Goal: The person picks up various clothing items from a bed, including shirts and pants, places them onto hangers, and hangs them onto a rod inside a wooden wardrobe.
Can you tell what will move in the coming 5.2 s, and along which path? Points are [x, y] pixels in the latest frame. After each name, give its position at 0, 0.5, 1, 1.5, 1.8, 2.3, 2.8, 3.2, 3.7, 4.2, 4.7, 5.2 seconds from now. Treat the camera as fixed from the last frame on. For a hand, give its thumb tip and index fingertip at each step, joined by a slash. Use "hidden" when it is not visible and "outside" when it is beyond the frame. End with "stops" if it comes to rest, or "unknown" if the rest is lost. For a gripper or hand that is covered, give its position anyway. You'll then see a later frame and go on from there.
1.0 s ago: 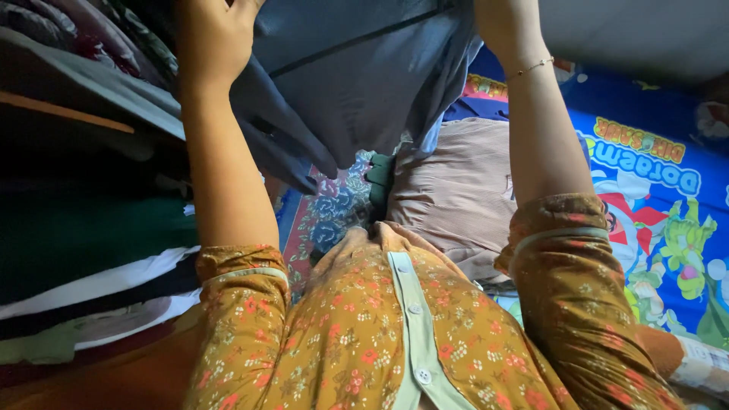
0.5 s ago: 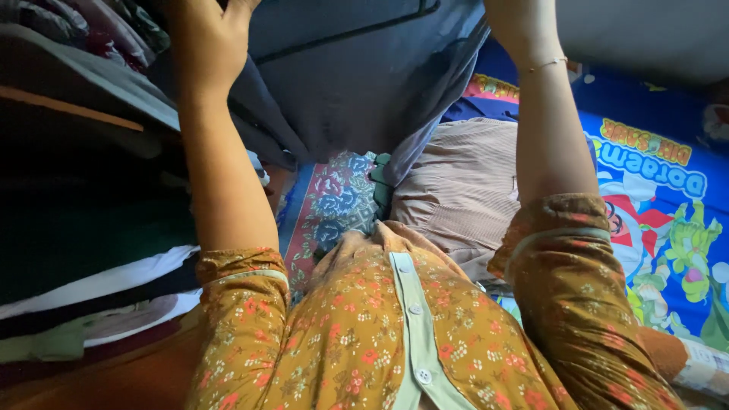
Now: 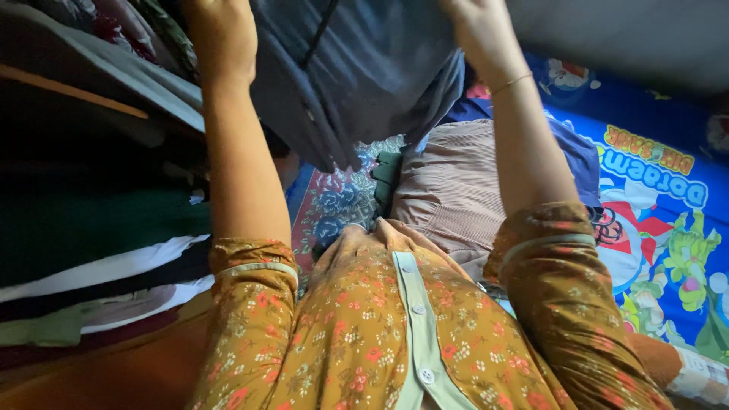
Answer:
blue-gray garment: [359, 74] [356, 93] [393, 91] [509, 108] [563, 173] [564, 260] [573, 301] [632, 397] [577, 359] [542, 313] [544, 323] [566, 337]
black plastic hanger: [322, 28] [368, 43] [282, 47] [451, 52] [534, 115] [561, 215] [644, 275] [715, 382] [668, 374] [627, 333] stops
left hand: outside outside outside [452, 48]/[456, 38] [531, 143]/[537, 142] [574, 218]/[574, 219] [668, 269]/[678, 268] [663, 274]/[683, 265] [647, 261]/[661, 253] [623, 245]/[630, 238] [584, 230]/[588, 226] [535, 216]/[538, 211]
right hand: [430, 8]/outside [362, 94]/[371, 69] [422, 62]/[420, 58] [555, 106]/[555, 87] [663, 168]/[663, 148] [677, 259]/[668, 249] [646, 334]/[679, 338] outside [624, 407]/[604, 405] [561, 370]/[556, 364] [555, 348]/[548, 344] [529, 296]/[522, 296]

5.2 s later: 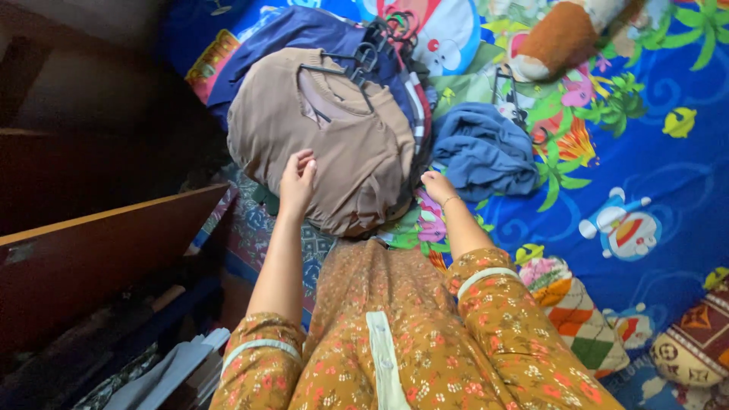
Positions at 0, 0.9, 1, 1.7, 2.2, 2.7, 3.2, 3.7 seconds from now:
beige ribbed top with hanger: [321, 139] [321, 139] [326, 122] [206, 194] [195, 308] [205, 401] outside outside
left hand: [313, 162]/[311, 152] [320, 152]/[315, 141] [316, 153]/[312, 142] [236, 202]/[223, 192] [209, 303]/[207, 303] [198, 402]/[197, 399] outside outside
right hand: [419, 171]/[419, 171] [371, 119]/[392, 104] [371, 114]/[383, 110] [259, 203]/[267, 197] [231, 308]/[233, 293] [239, 358]/[222, 363] outside outside

